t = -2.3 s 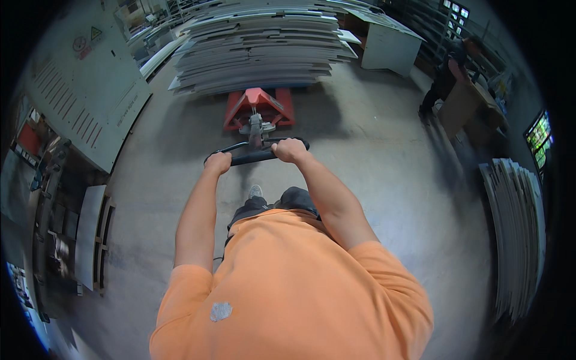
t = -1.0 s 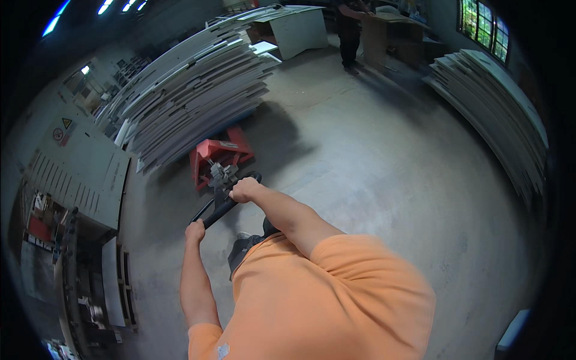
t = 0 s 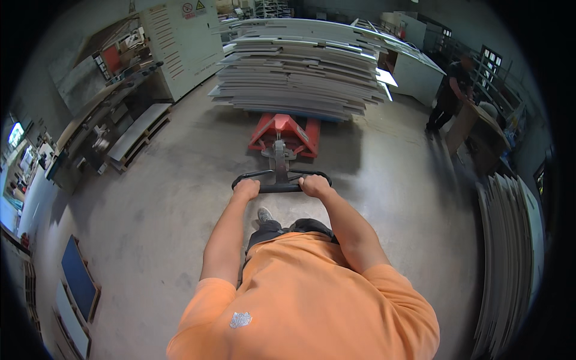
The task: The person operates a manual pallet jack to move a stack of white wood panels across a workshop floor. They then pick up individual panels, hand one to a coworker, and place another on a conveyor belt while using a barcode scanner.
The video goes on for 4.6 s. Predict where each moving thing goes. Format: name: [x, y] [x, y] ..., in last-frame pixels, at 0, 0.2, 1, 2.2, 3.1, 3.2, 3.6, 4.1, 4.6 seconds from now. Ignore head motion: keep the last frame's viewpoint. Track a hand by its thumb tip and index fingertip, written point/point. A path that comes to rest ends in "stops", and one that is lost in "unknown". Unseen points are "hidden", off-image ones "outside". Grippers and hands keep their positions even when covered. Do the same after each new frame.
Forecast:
red pallet jack: [283, 138] [299, 151] [410, 294] [414, 334] [424, 336] [442, 348] [472, 357] hidden hidden
stack of white panels on a pallet: [297, 72] [319, 79] [468, 203] [484, 235] [487, 251] [500, 276] [516, 304] hidden hidden
left hand: [255, 179]/[251, 186] [266, 202]/[260, 207] [350, 356]/[335, 356] outside outside outside unknown
right hand: [301, 180]/[307, 185] [313, 202]/[319, 207] [405, 337]/[401, 332] [429, 348]/[427, 341] [443, 339]/[442, 336] [455, 347]/[455, 345] outside/[475, 359] unknown

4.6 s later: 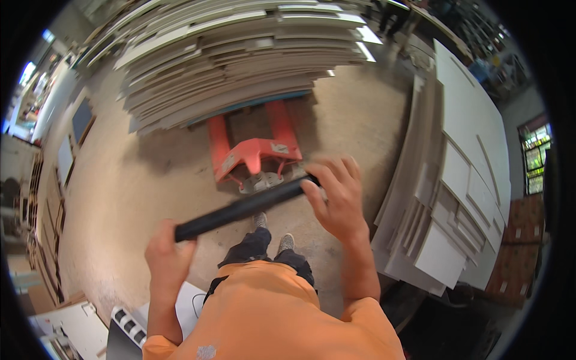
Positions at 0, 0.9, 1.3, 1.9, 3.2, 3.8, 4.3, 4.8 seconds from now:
red pallet jack: [256, 157] [211, 105] [246, 114] [303, 86] [389, 36] [367, 3] outside outside
stack of white panels on a pallet: [234, 58] [191, 36] [225, 50] [281, 34] outside outside outside outside
left hand: [188, 234]/[177, 228] [158, 98]/[154, 96] [174, 79]/[174, 87] [213, 55]/[214, 59] [347, 18]/[342, 19] [352, 0]/outside outside outside
right hand: [306, 182]/[313, 174] [212, 187]/[214, 201] [202, 190]/[206, 191] [284, 132]/[300, 118] [423, 55]/[427, 58] [415, 22]/[416, 23] outside outside

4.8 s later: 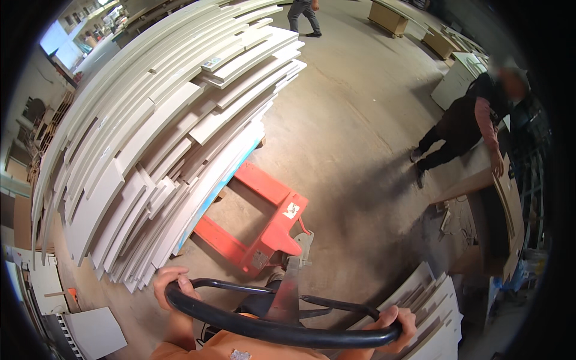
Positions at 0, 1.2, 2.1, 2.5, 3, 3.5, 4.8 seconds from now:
red pallet jack: [275, 234] [341, 185] [366, 244] [398, 299] [339, 310] [269, 295] [164, 354]
stack of white panels on a pallet: [167, 139] [309, 166] [340, 235] [380, 307] [292, 313] [192, 278] [116, 338]
left hand: [180, 275]/[172, 273] [322, 219]/[316, 218] [349, 283]/[344, 286] [373, 323]/[375, 327] [307, 349]/[305, 351] [256, 335]/[252, 340] outside
right hand: [393, 306]/[398, 312] [392, 200]/[394, 204] [410, 239]/[414, 239] [437, 270]/[441, 271] [399, 304]/[405, 297] [352, 265]/[357, 267] [201, 355]/[206, 358]

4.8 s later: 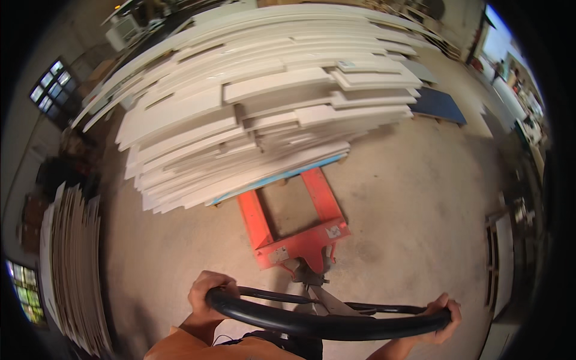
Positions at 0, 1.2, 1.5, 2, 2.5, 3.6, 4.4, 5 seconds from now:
red pallet jack: [301, 243] [341, 84] [342, 87] [344, 84] [333, 69] [331, 59] [320, 50] [314, 49]
stack of white panels on a pallet: [261, 103] [302, 62] [301, 61] [292, 61] [281, 54] [275, 57] [269, 53] [267, 52]
left hand: [229, 287]/[213, 283] [302, 87]/[299, 88] [302, 89]/[299, 90] [299, 91]/[297, 93] [294, 75]/[291, 77] [300, 64]/[298, 68] [296, 58]/[295, 61] [298, 58]/[298, 62]
right hand: [443, 283]/[446, 291] [380, 105]/[385, 100] [382, 107]/[387, 104] [373, 94]/[377, 91] [362, 77]/[366, 73] [350, 58]/[353, 56] [341, 49]/[344, 46] [335, 46]/[339, 45]

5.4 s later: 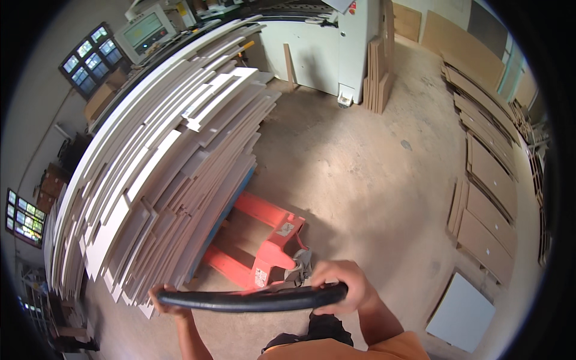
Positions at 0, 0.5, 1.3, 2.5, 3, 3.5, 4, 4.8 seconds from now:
red pallet jack: [275, 249] [257, 288] [250, 321] outside outside outside outside outside
stack of white panels on a pallet: [167, 171] [145, 202] [175, 178] stops
left hand: [163, 286]/[165, 290] [195, 257]/[191, 259] [240, 325]/[235, 325] outside outside unknown
right hand: [324, 300]/[311, 280] [320, 270]/[303, 251] [357, 337]/[352, 323] outside outside outside [380, 355]/[384, 348] [370, 325]/[370, 326]

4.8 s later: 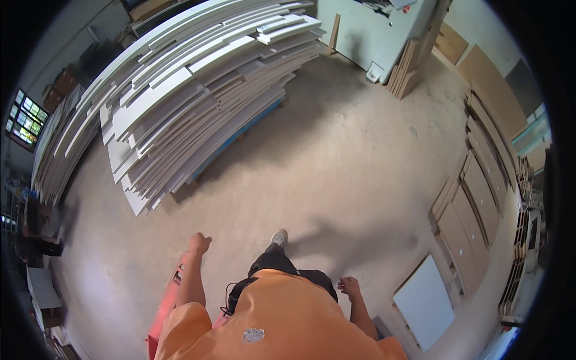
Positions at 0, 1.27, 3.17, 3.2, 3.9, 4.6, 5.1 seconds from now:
long narrow white panel strip: hidden hidden [308, 48] [320, 48] [464, 163] [457, 253] [444, 280]
left hand: [210, 241]/[204, 244] [325, 97]/[317, 103] [299, 42]/[292, 44] [299, 47]/[292, 49] [372, 225]/[363, 221] [407, 162]/[402, 158] [407, 142]/[405, 137]
right hand: [342, 279]/[341, 281] [348, 110]/[349, 108] [317, 17]/[316, 12] [315, 19]/[311, 14] [312, 85]/[299, 85] [377, 220]/[373, 229] [376, 242]/[371, 247]

